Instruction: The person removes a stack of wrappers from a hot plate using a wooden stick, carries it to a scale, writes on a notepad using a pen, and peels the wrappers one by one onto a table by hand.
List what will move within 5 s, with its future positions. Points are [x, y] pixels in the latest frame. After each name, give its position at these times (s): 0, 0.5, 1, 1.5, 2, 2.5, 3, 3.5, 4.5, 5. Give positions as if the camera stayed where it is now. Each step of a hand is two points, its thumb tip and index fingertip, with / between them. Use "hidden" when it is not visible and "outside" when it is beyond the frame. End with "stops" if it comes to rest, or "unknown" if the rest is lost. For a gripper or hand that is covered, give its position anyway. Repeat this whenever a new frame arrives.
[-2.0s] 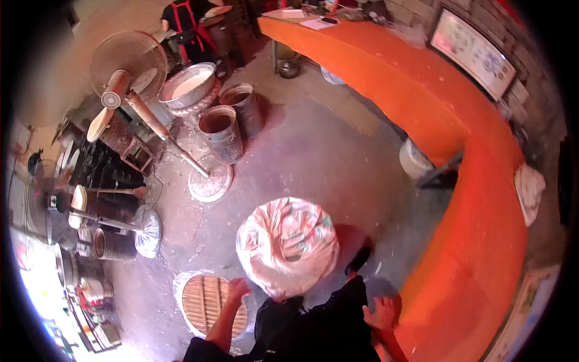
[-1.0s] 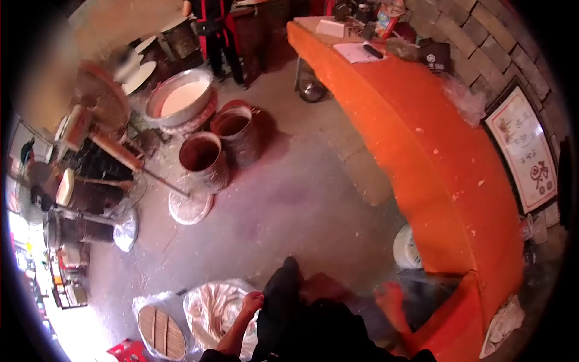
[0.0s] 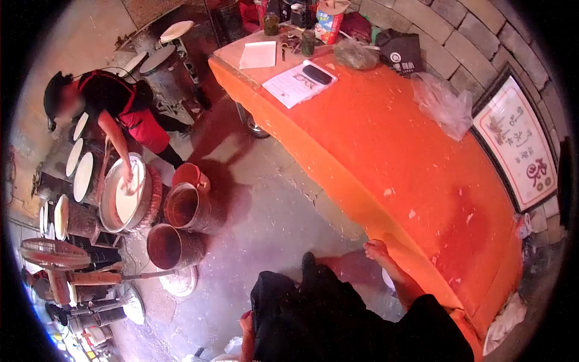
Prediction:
left hand: [253, 311]/[252, 310] [238, 266]/[236, 266] [205, 234]/[205, 235] [244, 254]/[243, 254] [258, 217]/[254, 215] [262, 210]/[258, 204] [258, 212]/[255, 202] [253, 217]/[251, 203] [248, 218]/[252, 189] [247, 226]/[250, 187]
right hand: [364, 244]/[365, 248] [345, 248]/[348, 254] [313, 176]/[314, 175] [303, 130]/[308, 108] [304, 127]/[310, 107] [305, 126]/[310, 107] [303, 128]/[309, 108] [302, 128]/[308, 108] stops

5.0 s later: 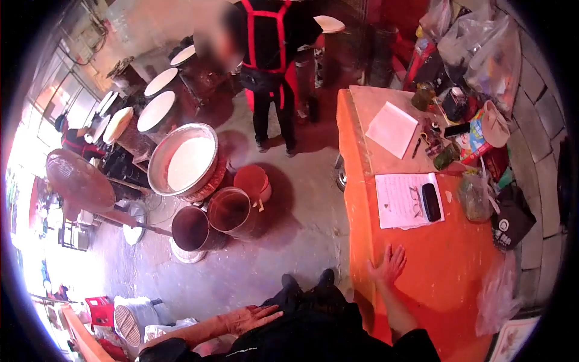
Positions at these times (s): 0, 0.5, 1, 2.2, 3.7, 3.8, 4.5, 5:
left hand: [256, 330]/[282, 310] [253, 331]/[280, 311] [255, 331]/[280, 312] [255, 333]/[282, 312] [255, 331]/[280, 311] [255, 331]/[279, 312] [238, 333]/[258, 311] [227, 322]/[242, 304]

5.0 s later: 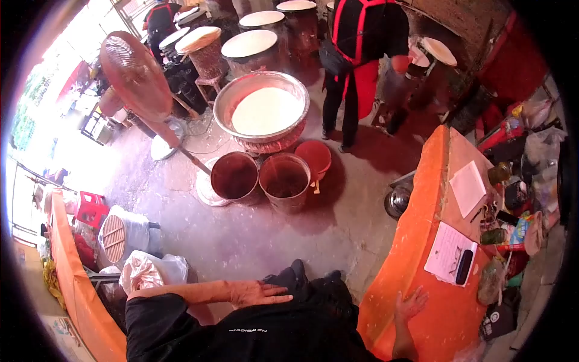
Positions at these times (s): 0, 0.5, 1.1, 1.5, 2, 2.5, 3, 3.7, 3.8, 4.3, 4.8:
left hand: [258, 305]/[292, 297] [279, 286]/[322, 274] [314, 260]/[354, 251] [319, 219]/[360, 211] [349, 175]/[370, 168] [390, 128]/[402, 124] [412, 74]/[415, 72] [441, 73]/[442, 73] [448, 76]/[448, 75] [452, 69]/[451, 73] [441, 56]/[443, 62]
right hand: [402, 293]/[423, 287] [402, 292]/[424, 285] [405, 288]/[427, 283] [422, 267]/[431, 263] [424, 193]/[426, 194] [448, 125]/[451, 123] [446, 123]/[449, 126] [451, 124]/[452, 129] [456, 129]/[457, 134] [462, 77]/[463, 78] [457, 63]/[457, 66]

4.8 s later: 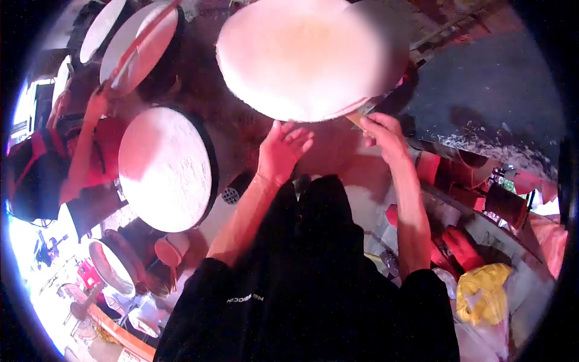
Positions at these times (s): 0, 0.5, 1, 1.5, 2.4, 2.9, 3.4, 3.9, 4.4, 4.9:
stack of round white wrappers: [303, 56] [302, 54] [303, 54] [323, 8] [295, 35] [292, 49] [226, 157] [219, 305] [186, 300] [181, 319]
flat wooden stick: [356, 119] [369, 103] [352, 111] [319, 71] [353, 105] [353, 105] [353, 105] [353, 105] [353, 105] hidden
left hand: [273, 122]/[295, 124] [270, 102]/[294, 95] [287, 80]/[285, 74] [331, 2]/outside [275, 35]/[274, 31] [259, 71]/[260, 61] [200, 274]/[182, 250] [221, 349]/[213, 339] [192, 335]/[191, 331] [186, 345]/[190, 341]
right hand: [362, 120]/[360, 125] [377, 106]/[375, 112] [362, 119]/[360, 122] [351, 102]/[348, 104] [393, 50]/[367, 47] [362, 39]/[353, 33] [301, 128]/[288, 94] [196, 304]/[193, 289] [156, 297]/[158, 289] [152, 319]/[155, 314]

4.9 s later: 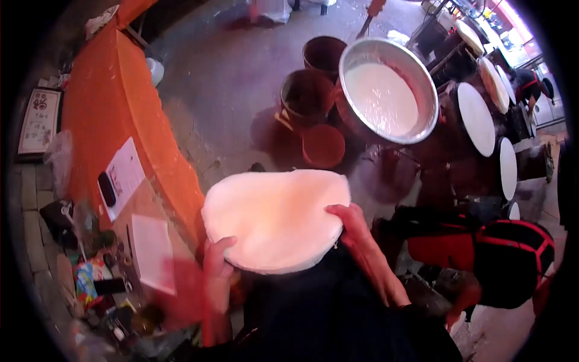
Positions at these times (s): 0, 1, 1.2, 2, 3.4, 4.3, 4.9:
stack of round white wrappers: [276, 220] [208, 12] outside outside outside [510, 63] [495, 79]
left hand: [234, 239]/[228, 213] [180, 8]/[182, 12] outside outside outside [509, 48]/[511, 56] [484, 54]/[484, 57]
right hand: [329, 206]/[324, 199] [240, 11]/[240, 15] outside outside outside [512, 61]/[514, 68] [479, 66]/[475, 68]

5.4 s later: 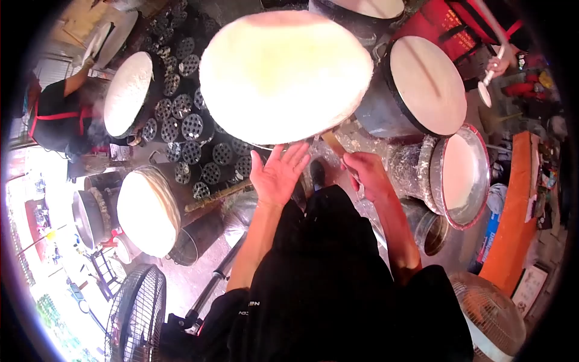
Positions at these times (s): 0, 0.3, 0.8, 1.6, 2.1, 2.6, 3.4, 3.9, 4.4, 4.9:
stack of round white wrappers: [286, 78] [286, 79] [285, 72] [283, 80] [286, 84] [287, 112] [281, 287] [253, 347] outside [161, 358]
thick stack of round golden-tinged wrappers: [286, 87] [288, 88] [286, 83] [283, 84] [286, 88] [285, 119] [281, 294] [252, 352] outside [160, 360]
left hand: [252, 149]/[289, 136] [247, 140]/[275, 120] [230, 125]/[263, 106] [200, 111]/[221, 91] [194, 70]/[220, 62] [155, 138]/[178, 114] [257, 325]/[261, 307] outside/[251, 359] outside outside
right hand: [345, 154]/[343, 169] [340, 160]/[338, 172] [369, 98]/[335, 111] [375, 60]/[345, 65] [372, 58]/[348, 59] [394, 48]/[356, 46] [263, 256]/[261, 264] [220, 342]/[227, 339] [176, 354]/[184, 354] [140, 347]/[148, 348]

